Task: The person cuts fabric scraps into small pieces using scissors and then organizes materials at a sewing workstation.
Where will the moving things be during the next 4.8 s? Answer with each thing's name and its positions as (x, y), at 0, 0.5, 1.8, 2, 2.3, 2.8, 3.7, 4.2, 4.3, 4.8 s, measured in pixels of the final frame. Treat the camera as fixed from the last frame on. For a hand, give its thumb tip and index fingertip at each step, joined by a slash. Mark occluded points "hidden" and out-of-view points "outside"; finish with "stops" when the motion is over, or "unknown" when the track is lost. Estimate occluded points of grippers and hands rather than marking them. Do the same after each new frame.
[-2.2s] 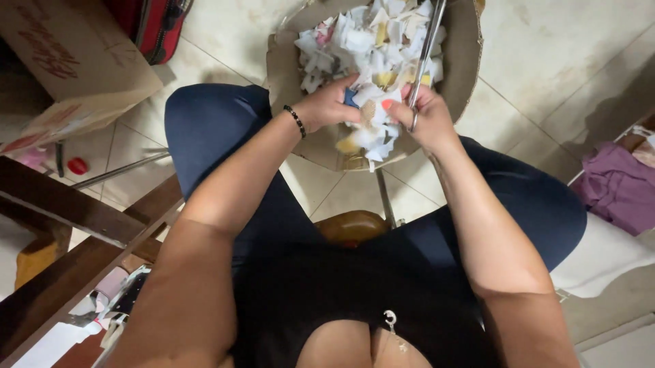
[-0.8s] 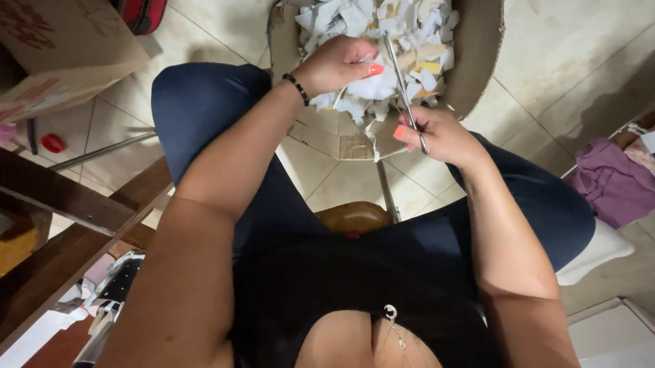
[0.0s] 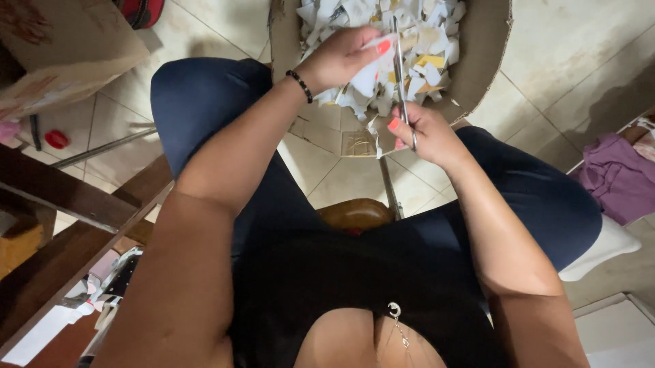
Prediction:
metal scissors: (401, 90) (401, 92) (415, 85) (467, 63) (495, 45) (407, 113) (623, 59) (571, 40) (567, 47) (554, 40)
white fabric scraps: (372, 67) (372, 94) (374, 95) (373, 65) hidden hidden hidden hidden hidden hidden
left hand: (388, 48)/(369, 59) (392, 69)/(391, 81) (390, 93)/(381, 104) (384, 75)/(381, 79) (357, 64)/(349, 52) (353, 77)/(356, 81) (397, 62)/(366, 38) (347, 107)/(383, 63) (348, 96)/(380, 82) (344, 87)/(338, 44)
right hand: (388, 120)/(397, 129) (385, 121)/(392, 130) (407, 119)/(406, 146) (478, 98)/(431, 124) (491, 70)/(452, 101) (389, 138)/(403, 148) (642, 107)/(551, 92) (523, 75)/(501, 83) (526, 68)/(502, 78) (520, 48)/(502, 60)

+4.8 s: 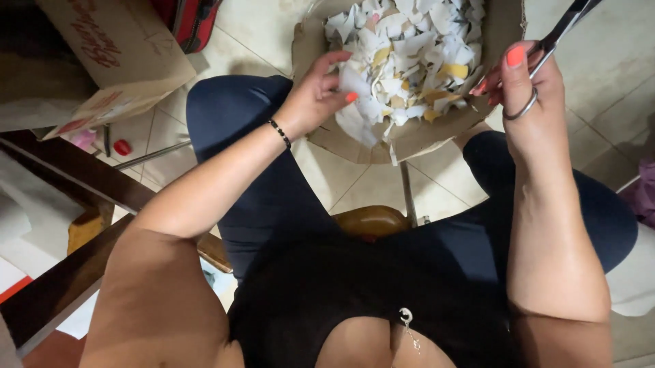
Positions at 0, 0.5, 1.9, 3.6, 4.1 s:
metal scissors: (551, 43) (619, 45) (523, 34) (583, 16) (555, 56)
left hand: (354, 97)/(349, 59) (461, 69)/(479, 31) (433, 109)/(435, 99) (396, 83)/(377, 91) (388, 78)/(405, 36)
right hand: (513, 52)/(502, 65) (577, 31)/(594, 38) (495, 67)/(516, 56) (520, 40)/(549, 27) (515, 35)/(537, 36)

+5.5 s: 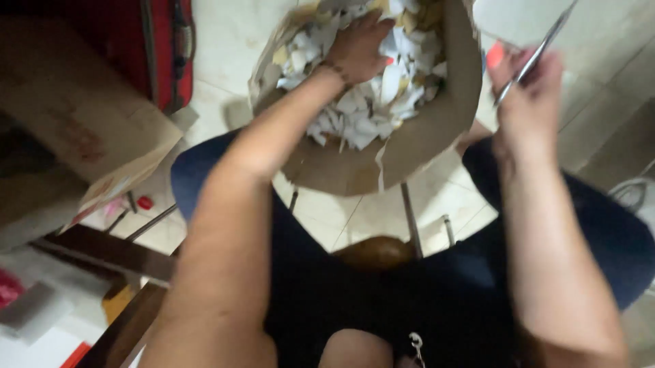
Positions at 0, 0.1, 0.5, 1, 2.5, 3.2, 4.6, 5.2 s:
metal scissors: (535, 56) (530, 63) (515, 38) (511, 42) (391, 82) (375, 91) (368, 144) (378, 130)
bunch of white and yellow fabric scraps: hidden hidden hidden (362, 98) (363, 125) (351, 125) (336, 110) (335, 102)
left hand: (388, 61)/(392, 23) (404, 49)/(403, 7) (399, 56)/(393, 50) (337, 91)/(366, 89) (360, 131)/(350, 88) (356, 138)/(354, 102) (341, 121)/(344, 117) (338, 112)/(333, 98)
right hand: (497, 53)/(529, 63) (480, 69)/(510, 77) (455, 59)/(485, 58) (462, 54)/(492, 49) (388, 133)/(387, 103) (370, 130)/(376, 107) (356, 177)/(379, 166) (368, 175)/(405, 161)

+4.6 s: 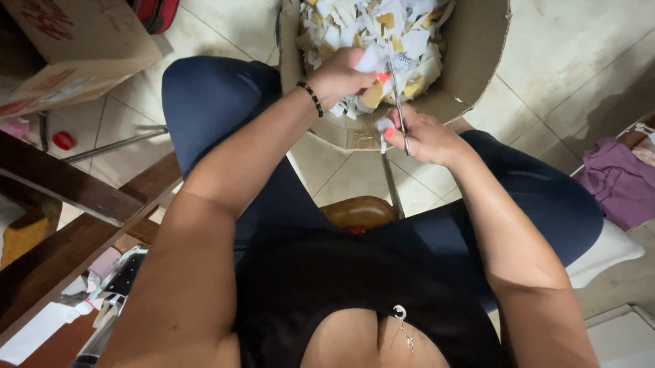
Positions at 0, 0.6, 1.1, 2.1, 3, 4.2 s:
metal scissors: (398, 102) (415, 89) (392, 112) outside (448, 38) (457, 54)
bunch of white and yellow fabric scraps: (372, 63) (364, 60) (369, 79) hidden hidden hidden
bunch of white and yellow fabric scraps: hidden hidden hidden hidden (400, 62) (408, 77)
left hand: (375, 75)/(377, 73) (366, 70)/(361, 57) (369, 98)/(370, 73) (426, 74)/(420, 93) (392, 79)/(414, 33) (401, 86)/(400, 58)
right hand: (382, 131)/(398, 129) (397, 130)/(428, 126) (384, 150)/(402, 140) outside/(648, 11) (400, 83)/(422, 54) (414, 87)/(430, 74)

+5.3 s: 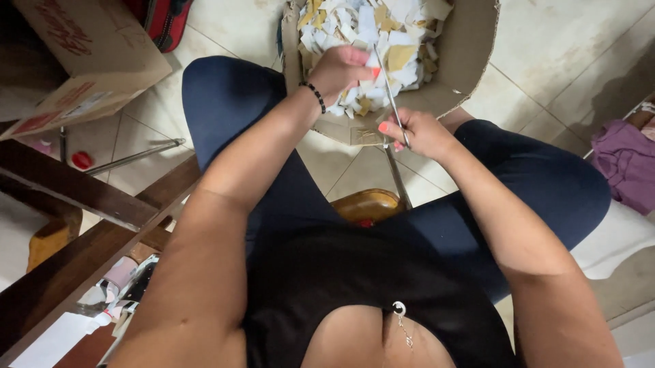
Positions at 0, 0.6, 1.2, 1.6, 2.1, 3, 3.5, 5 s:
metal scissors: (391, 99) (509, 74) outside outside (566, 2) outside (546, 14) (538, 12)
left hand: (379, 78)/(373, 63) (378, 68)/(368, 36) (423, 66)/(441, 59) (349, 136)/(358, 132) (338, 34)/(322, 27) (400, 69)/(426, 60) (352, 130)/(372, 107) (416, 57)/(423, 29)
right hand: (379, 124)/(391, 134) (481, 79)/(478, 78) outside outside outside outside (508, 2)/(536, 7) (503, 16)/outside

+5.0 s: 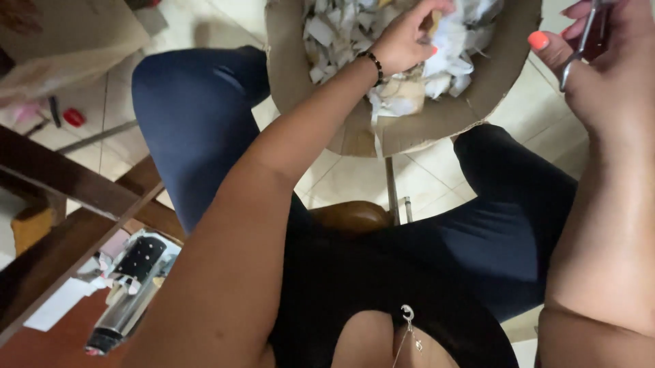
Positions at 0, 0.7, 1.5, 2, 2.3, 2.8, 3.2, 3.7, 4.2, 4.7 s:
metal scissors: (585, 33) (592, 34) (585, 30) (517, 70) (439, 99) (427, 95) (428, 87) (498, 44) (495, 55) (506, 57)
small pale fabric scrap: hidden hidden hidden (394, 38) (399, 36) (406, 51) hidden hidden hidden hidden
beige and white fabric scraps: hidden hidden hidden hidden hidden hidden hidden (410, 78) (396, 16) (416, 47)
left hand: (432, 45)/(445, 12) (448, 55)/(457, 54) (440, 51)/(459, 47) (379, 35)/(359, 51) (395, 42)/(387, 36) (401, 55)/(403, 55) unknown
right hand: (539, 30)/(577, 11) (541, 27)/(578, 8) (537, 33)/(572, 16) (487, 111)/(485, 103) (426, 151)/(473, 125) (417, 135)/(459, 115) (421, 136)/(466, 131) (452, 85)/(514, 78) (460, 97)/(495, 97) (482, 100)/(476, 98)

